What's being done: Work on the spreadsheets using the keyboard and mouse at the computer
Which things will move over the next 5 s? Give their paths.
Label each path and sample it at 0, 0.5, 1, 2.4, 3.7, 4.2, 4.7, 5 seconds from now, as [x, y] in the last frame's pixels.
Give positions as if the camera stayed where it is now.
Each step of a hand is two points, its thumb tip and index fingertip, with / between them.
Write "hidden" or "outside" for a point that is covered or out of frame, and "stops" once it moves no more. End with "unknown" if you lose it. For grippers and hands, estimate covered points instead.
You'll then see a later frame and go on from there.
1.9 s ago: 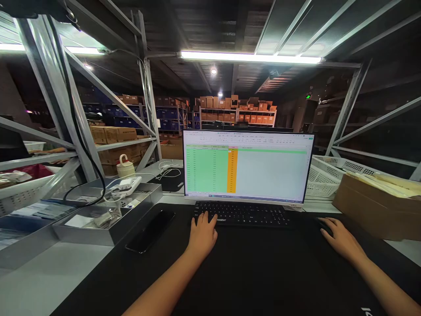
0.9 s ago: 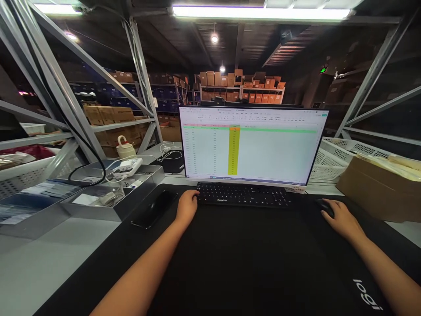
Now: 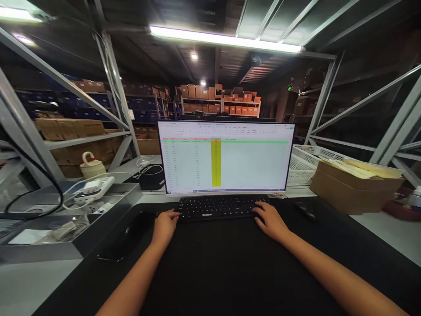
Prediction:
black computer mouse: [305, 211] [293, 206] [304, 210] stops
right hand: [256, 217]/[251, 210] [289, 210]/[287, 200] [302, 213]/[298, 202] [302, 212]/[297, 204] [303, 213]/[298, 205] [303, 213]/[299, 204] [302, 214]/[299, 205] [302, 215]/[297, 202]

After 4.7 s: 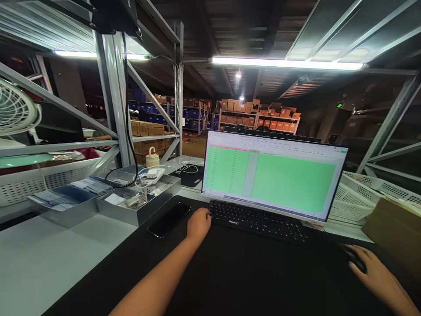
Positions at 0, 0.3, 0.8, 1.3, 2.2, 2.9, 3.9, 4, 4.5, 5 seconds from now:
right hand: [349, 260]/[346, 247] [349, 261]/[342, 242] [357, 258]/[351, 243] [360, 262]/[351, 246] [360, 261]/[350, 246] [354, 255]/[349, 242] [346, 258]/[342, 246] stops

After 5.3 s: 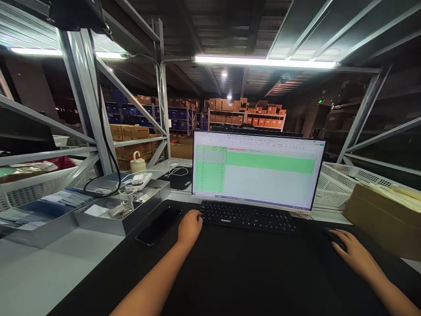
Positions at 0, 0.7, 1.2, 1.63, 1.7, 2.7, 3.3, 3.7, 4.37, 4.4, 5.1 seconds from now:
left hand: [198, 217]/[202, 217] [196, 217]/[201, 214] [206, 210]/[201, 205] [196, 217]/[201, 215] [196, 217]/[201, 215] [211, 223]/[211, 217] stops
right hand: [332, 242]/[328, 232] [333, 241]/[331, 227] [286, 238]/[280, 223] [278, 240]/[271, 228] [281, 241]/[273, 227] [332, 241]/[330, 229] stops

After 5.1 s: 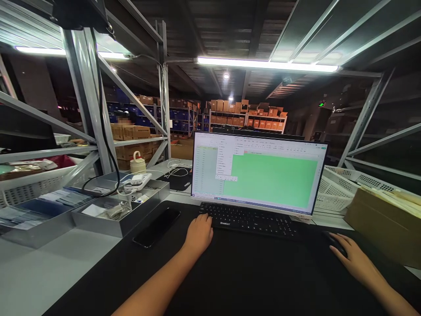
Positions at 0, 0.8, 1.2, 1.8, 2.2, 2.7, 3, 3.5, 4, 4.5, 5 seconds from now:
right hand: [331, 245]/[329, 234] [334, 245]/[331, 235] [334, 245]/[331, 234] [334, 245]/[332, 235] [337, 248]/[335, 238] [335, 247]/[334, 238] [335, 248]/[333, 236] [333, 246]/[330, 236] [335, 248]/[332, 239] stops

